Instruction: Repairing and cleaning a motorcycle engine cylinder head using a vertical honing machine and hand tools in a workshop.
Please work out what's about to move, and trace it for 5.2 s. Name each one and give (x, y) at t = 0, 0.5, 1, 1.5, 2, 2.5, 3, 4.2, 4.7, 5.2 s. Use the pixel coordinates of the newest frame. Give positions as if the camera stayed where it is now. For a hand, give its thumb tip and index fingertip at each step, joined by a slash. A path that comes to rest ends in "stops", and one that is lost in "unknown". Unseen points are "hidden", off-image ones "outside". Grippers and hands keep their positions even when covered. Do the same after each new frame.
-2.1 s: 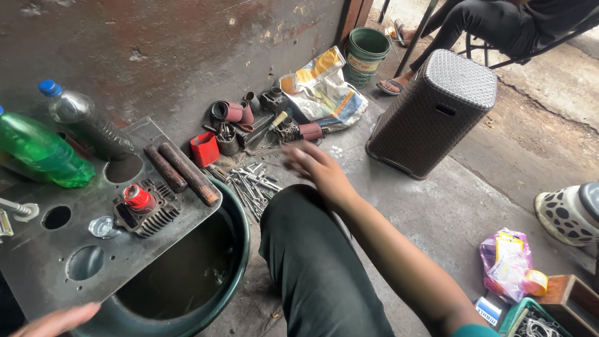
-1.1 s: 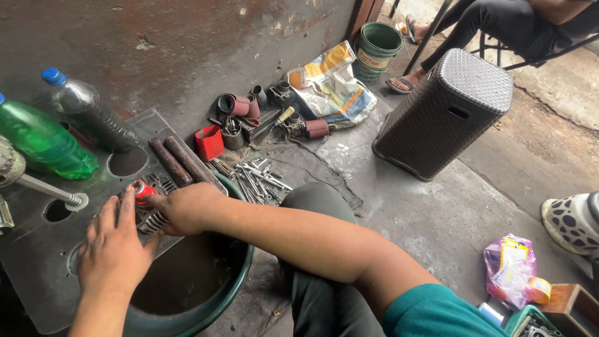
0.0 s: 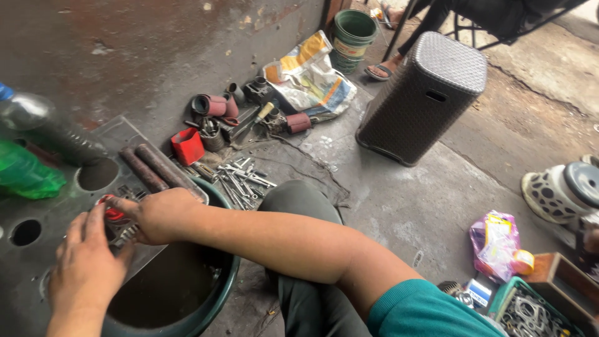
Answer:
left hand: (136, 242)/(96, 204) (138, 237)/(91, 203) (147, 237)/(99, 198) (147, 244)/(94, 203) (161, 241)/(91, 208) (152, 244)/(87, 206) (156, 249)/(98, 208) (162, 241)/(93, 209) stops
right hand: (136, 240)/(109, 195) (142, 236)/(134, 201) (145, 240)/(136, 211) (139, 242)/(108, 190) (148, 232)/(122, 180) (142, 225)/(114, 188) (137, 219)/(117, 189) (138, 235)/(108, 190) stops

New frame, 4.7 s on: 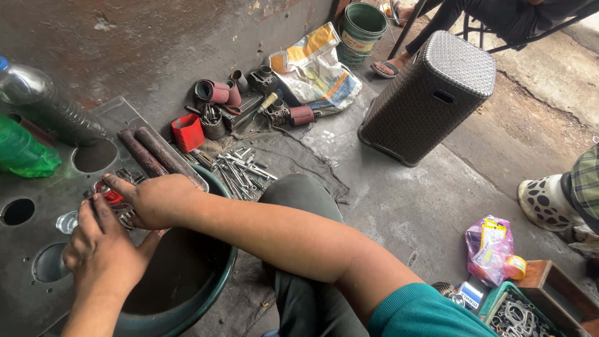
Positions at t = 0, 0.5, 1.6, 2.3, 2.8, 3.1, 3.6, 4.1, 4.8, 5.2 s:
left hand: (164, 230)/(93, 194) (165, 231)/(95, 194) (167, 229)/(104, 189) (137, 204)/(95, 171) (133, 204)/(105, 179) (139, 208)/(102, 177) (135, 211)/(100, 186) (137, 207)/(98, 179) (140, 209)/(100, 176) (139, 206)/(101, 175)
right hand: (134, 224)/(107, 174) (134, 223)/(109, 171) (136, 219)/(111, 165) (128, 203)/(100, 176) (130, 199)/(107, 184) (133, 198)/(110, 185) (127, 199)/(107, 187) (129, 198)/(109, 184) (129, 196)/(110, 181) (130, 196)/(109, 178)

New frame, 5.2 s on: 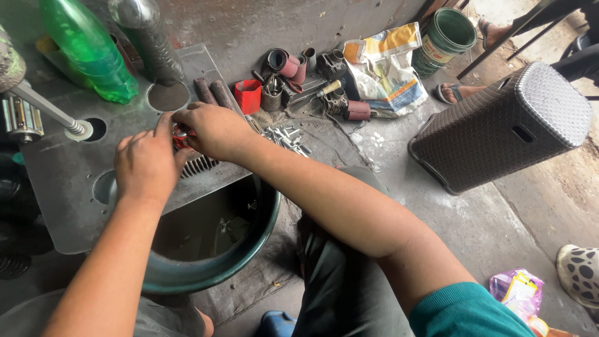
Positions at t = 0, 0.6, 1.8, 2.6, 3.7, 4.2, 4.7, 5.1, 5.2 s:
left hand: (192, 154)/(167, 114) (190, 152)/(164, 111) (186, 158)/(165, 108) (189, 154)/(165, 107) (194, 147)/(161, 102) (193, 148)/(160, 102) (194, 147)/(165, 104) stops

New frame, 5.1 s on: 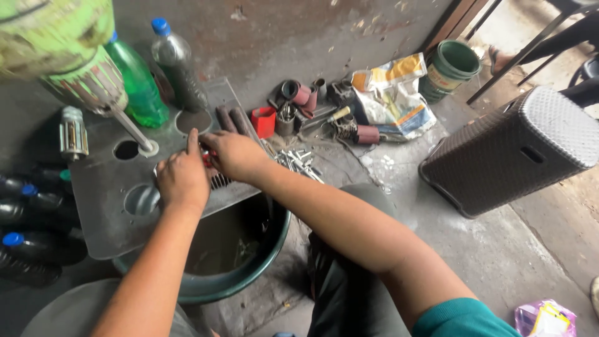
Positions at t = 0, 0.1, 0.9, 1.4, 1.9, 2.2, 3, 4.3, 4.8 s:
left hand: (213, 170)/(192, 129) (214, 170)/(193, 130) (212, 170)/(193, 130) (208, 165)/(197, 136) (219, 176)/(202, 153) (218, 176)/(204, 164) (214, 174)/(202, 159) (213, 169)/(199, 151) (214, 169)/(200, 150)
right hand: (211, 160)/(200, 138) (212, 159)/(200, 136) (232, 175)/(206, 137) (222, 165)/(201, 136) (195, 162)/(203, 147) (201, 167)/(202, 155) (194, 161)/(215, 146) (210, 153)/(214, 142) (206, 154)/(214, 144)

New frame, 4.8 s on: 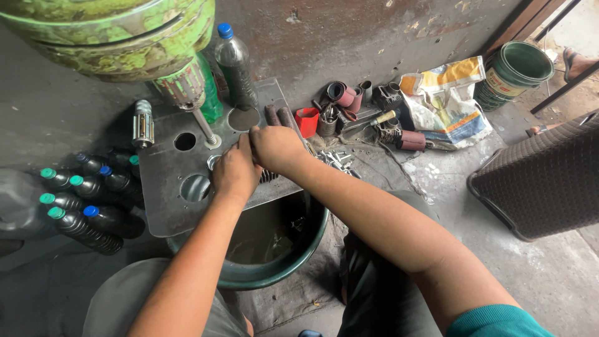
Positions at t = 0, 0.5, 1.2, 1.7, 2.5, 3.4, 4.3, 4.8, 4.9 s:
silver cylinder head with intake pipe: hidden hidden hidden hidden (502, 117) (254, 225) (237, 224) (237, 211) (238, 209)
left hand: (258, 160)/(248, 142) (294, 168)/(292, 128) outside outside (485, 108)/(489, 88) (225, 209)/(236, 200) (208, 219)/(213, 206) (205, 203)/(216, 195) (207, 200)/(218, 191)
right hand: (253, 146)/(261, 137) (295, 159)/(297, 149) outside unknown

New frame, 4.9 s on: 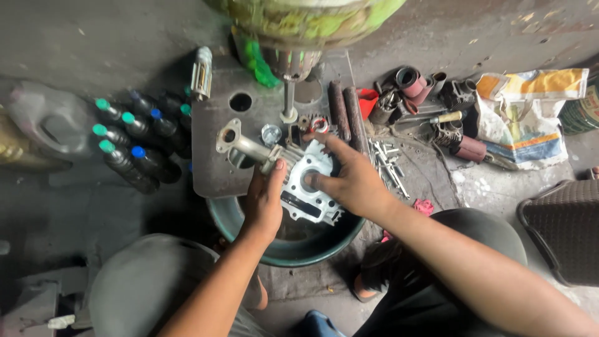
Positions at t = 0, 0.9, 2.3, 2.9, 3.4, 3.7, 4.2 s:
right hand: (307, 185)/(305, 141) (310, 186)/(308, 145) (317, 191)/(314, 142) stops

